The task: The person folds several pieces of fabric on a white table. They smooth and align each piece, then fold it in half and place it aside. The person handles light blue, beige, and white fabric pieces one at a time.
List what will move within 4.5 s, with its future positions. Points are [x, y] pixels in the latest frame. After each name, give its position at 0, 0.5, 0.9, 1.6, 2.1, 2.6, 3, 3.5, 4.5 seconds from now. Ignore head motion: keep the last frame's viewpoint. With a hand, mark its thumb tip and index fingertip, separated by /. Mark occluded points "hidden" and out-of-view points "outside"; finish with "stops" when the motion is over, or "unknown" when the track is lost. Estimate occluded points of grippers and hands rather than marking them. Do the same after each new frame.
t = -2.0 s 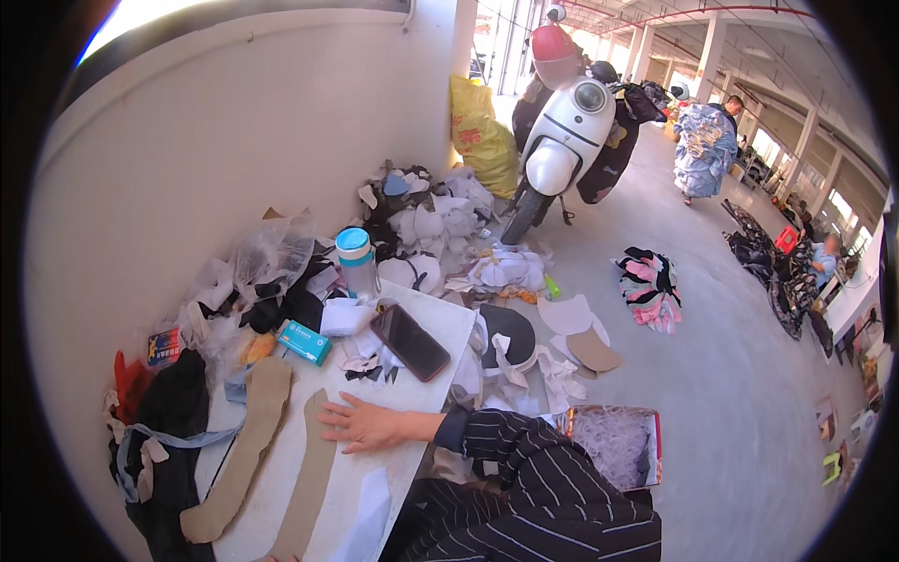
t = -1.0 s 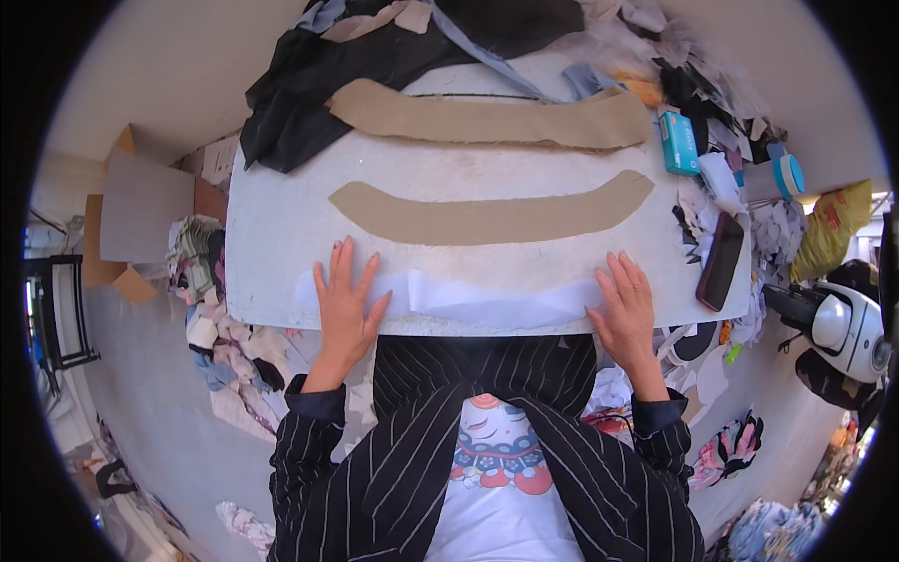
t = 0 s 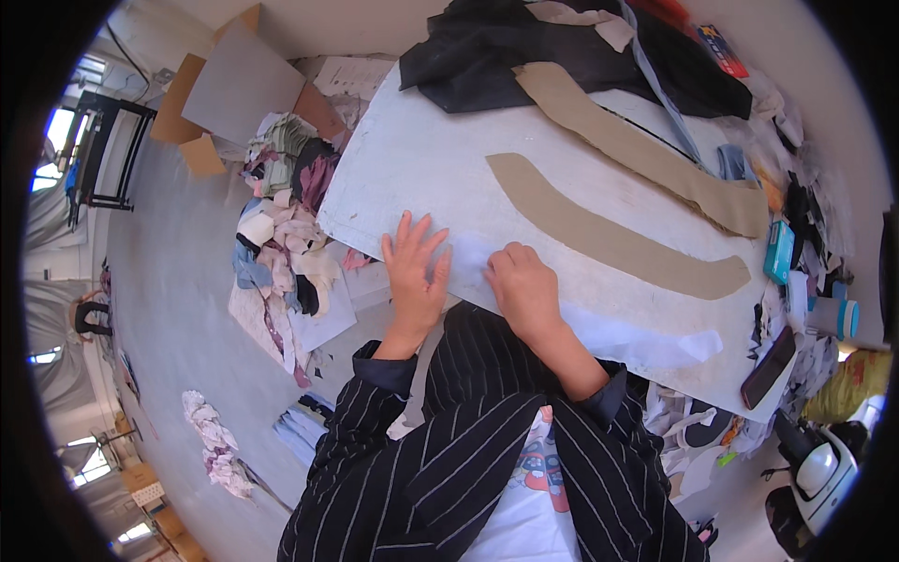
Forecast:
sheer white curved fabric strip: [573, 323] [583, 328] [599, 335] [719, 404] [719, 311] [622, 312] [614, 315] [608, 246] [604, 249]
left hand: [452, 258]/[443, 229] [458, 258]/[452, 225] [470, 276]/[476, 268] [456, 295]/[469, 267] [575, 349]/[598, 297] [603, 268]/[627, 252] [506, 176]/[523, 167] [486, 180]/[486, 177] [501, 182]/[484, 161]
right hand: [489, 276]/[495, 269] [509, 267]/[509, 263] [522, 269]/[524, 264] [828, 489]/[822, 490] [741, 323]/[756, 319] [667, 325]/[646, 261] [709, 389]/[707, 383] [719, 313]/[719, 312] [721, 294]/[720, 284]

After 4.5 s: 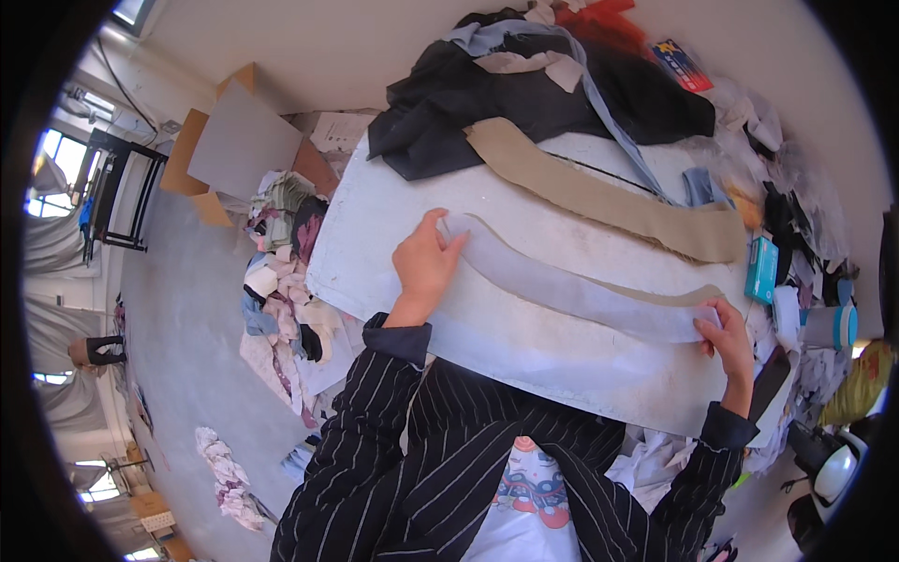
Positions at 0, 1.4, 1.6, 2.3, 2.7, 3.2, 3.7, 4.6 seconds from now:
sheer white curved fabric strip: [569, 294] [607, 305] [560, 289] [555, 288] [552, 286] [695, 307] stops
beige curved fabric strip: [601, 202] [601, 202] [601, 202] [601, 202] [601, 202] [601, 202] [616, 209] [566, 313]
left hand: [464, 240]/[447, 221] [579, 360]/[605, 306] [596, 364]/[626, 317] [592, 364]/[623, 321] unknown
right hand: [698, 324]/[698, 313] [687, 306]/[702, 285] [690, 309]/[705, 286] [725, 306]/[728, 303] [705, 286]/[701, 294] [526, 164]/[530, 157] [526, 144]/[525, 143] [651, 355]/[663, 343]

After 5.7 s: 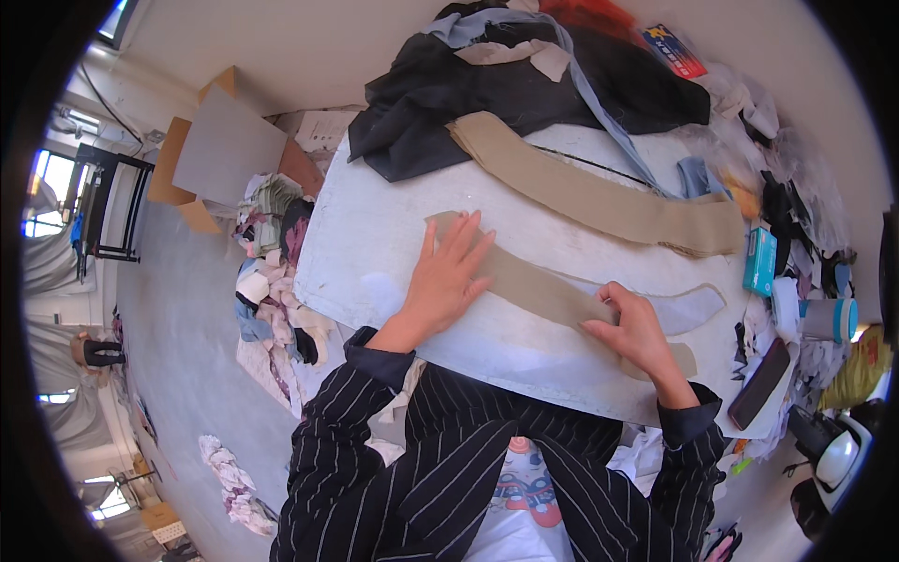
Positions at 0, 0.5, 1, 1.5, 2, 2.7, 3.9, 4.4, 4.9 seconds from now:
sheer white curved fabric strip: [520, 361] [520, 361] [520, 361] [520, 361] [520, 361] [520, 361] [520, 361] [552, 350] [516, 331]
beige curved fabric strip: [548, 295] [556, 294] [554, 289] [543, 279] [539, 278] [561, 284] [553, 272] stops
left hand: [481, 276]/[488, 228] [517, 327]/[527, 267] [509, 327]/[519, 268] [579, 362]/[604, 304] [583, 362]/[608, 302] [616, 370]/[644, 315] [486, 363]/[490, 350] [421, 314]/[431, 303] [422, 278]/[426, 279]
right hand: [589, 325]/[601, 304] [595, 305]/[607, 286] [629, 304]/[639, 282] [640, 314]/[652, 293] [662, 301]/[675, 283] [702, 305]/[717, 285] [571, 348]/[575, 341] [458, 311]/[460, 304] [545, 357]/[541, 323]

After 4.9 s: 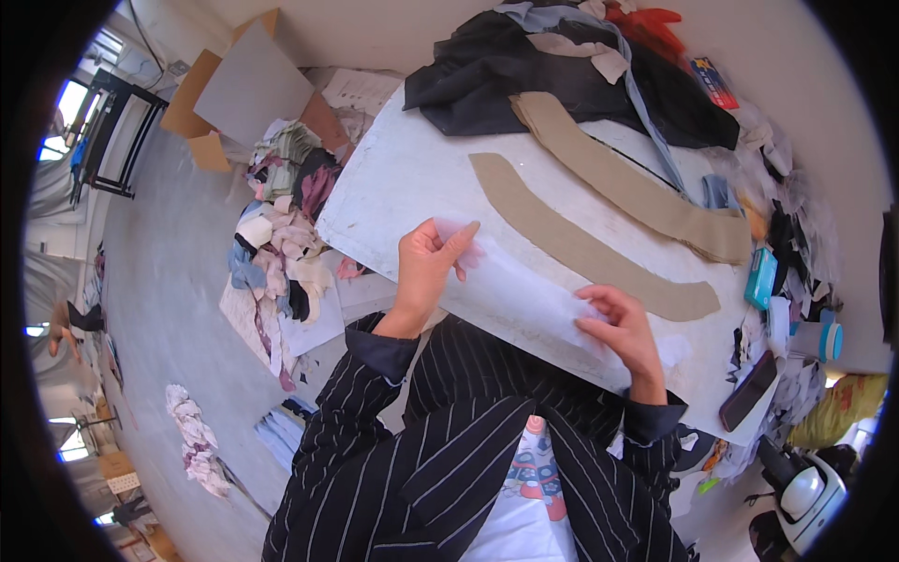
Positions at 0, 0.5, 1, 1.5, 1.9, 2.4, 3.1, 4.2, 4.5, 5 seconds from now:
sheer white curved fabric strip: [541, 302] [551, 263] [557, 251] [568, 259] [572, 260] [581, 265] [571, 255] [575, 268] [580, 289] [580, 289]
left hand: [470, 229]/[471, 233] [478, 184]/[474, 190] [481, 171]/[468, 171] [509, 235]/[518, 193] [538, 275]/[552, 224] [558, 299]/[579, 246] [609, 342]/[641, 292] [613, 351]/[641, 300] [628, 371]/[651, 317] [567, 271]/[570, 250]
right hand: [573, 326]/[571, 294] [606, 304]/[613, 278] [611, 281]/[620, 256] [611, 278]/[624, 250] unknown

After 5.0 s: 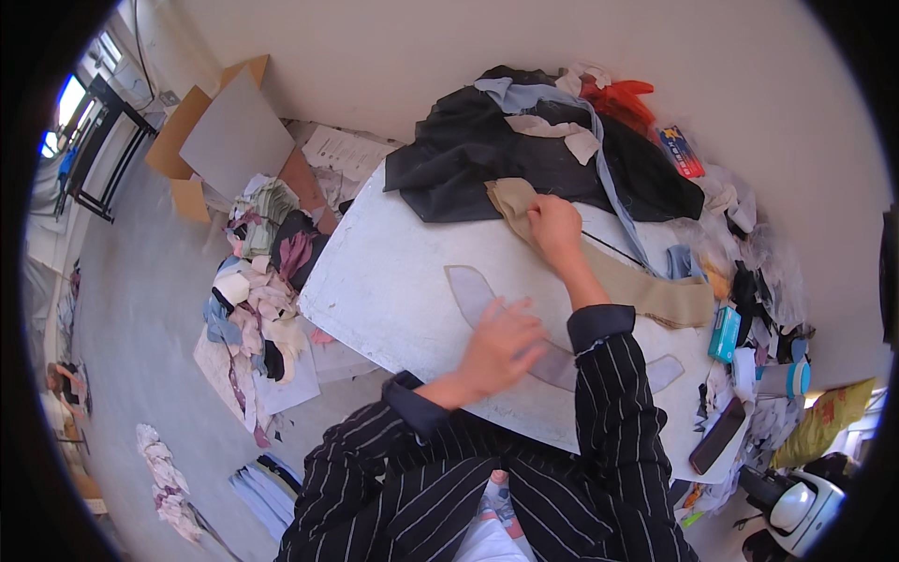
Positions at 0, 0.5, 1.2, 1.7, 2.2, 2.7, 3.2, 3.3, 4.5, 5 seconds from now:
beige curved fabric strip: [597, 270] [604, 272] [575, 249] [630, 264] [673, 196] [677, 169] [573, 350] [538, 384] [535, 358] [540, 361]
left hand: [537, 350]/[540, 330] [500, 241]/[502, 232] [540, 210]/[548, 206] [588, 213]/[596, 209] [621, 142]/[631, 139] [706, 63]/[708, 71] [480, 263]/[488, 249] [455, 303]/[456, 299] [472, 323]/[477, 285] [508, 378]/[521, 330]
right hand: [530, 211]/[534, 208] [533, 210]/[537, 209] [556, 231]/[557, 199] [710, 298]/[710, 295] [747, 236]/[748, 229] [692, 199]/[672, 169] [682, 414]/[694, 401] [623, 430]/[635, 421] [599, 397]/[609, 387] [604, 390]/[612, 372]

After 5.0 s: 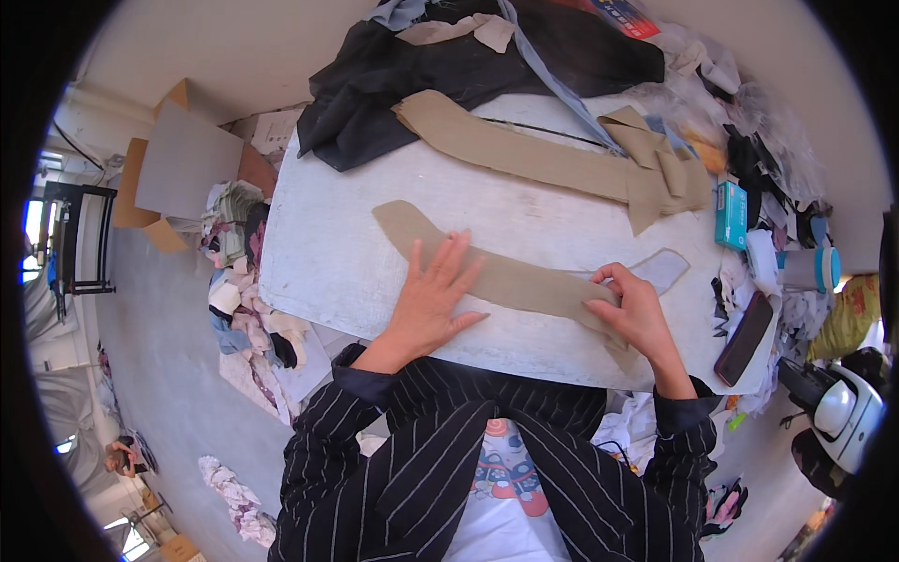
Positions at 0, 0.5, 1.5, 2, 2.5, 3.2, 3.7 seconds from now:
left hand: [477, 311]/[476, 255] [518, 352]/[537, 290] [552, 364]/[579, 304] [551, 365]/[577, 305] [564, 364]/[588, 308] [363, 293]/[362, 282] [375, 294]/[378, 285]
right hand: [592, 304]/[598, 281] [599, 302]/[607, 274] [653, 291]/[663, 264] [673, 270]/[690, 255] [666, 254]/[667, 255] [657, 140]/[661, 124] [472, 167]/[472, 160]

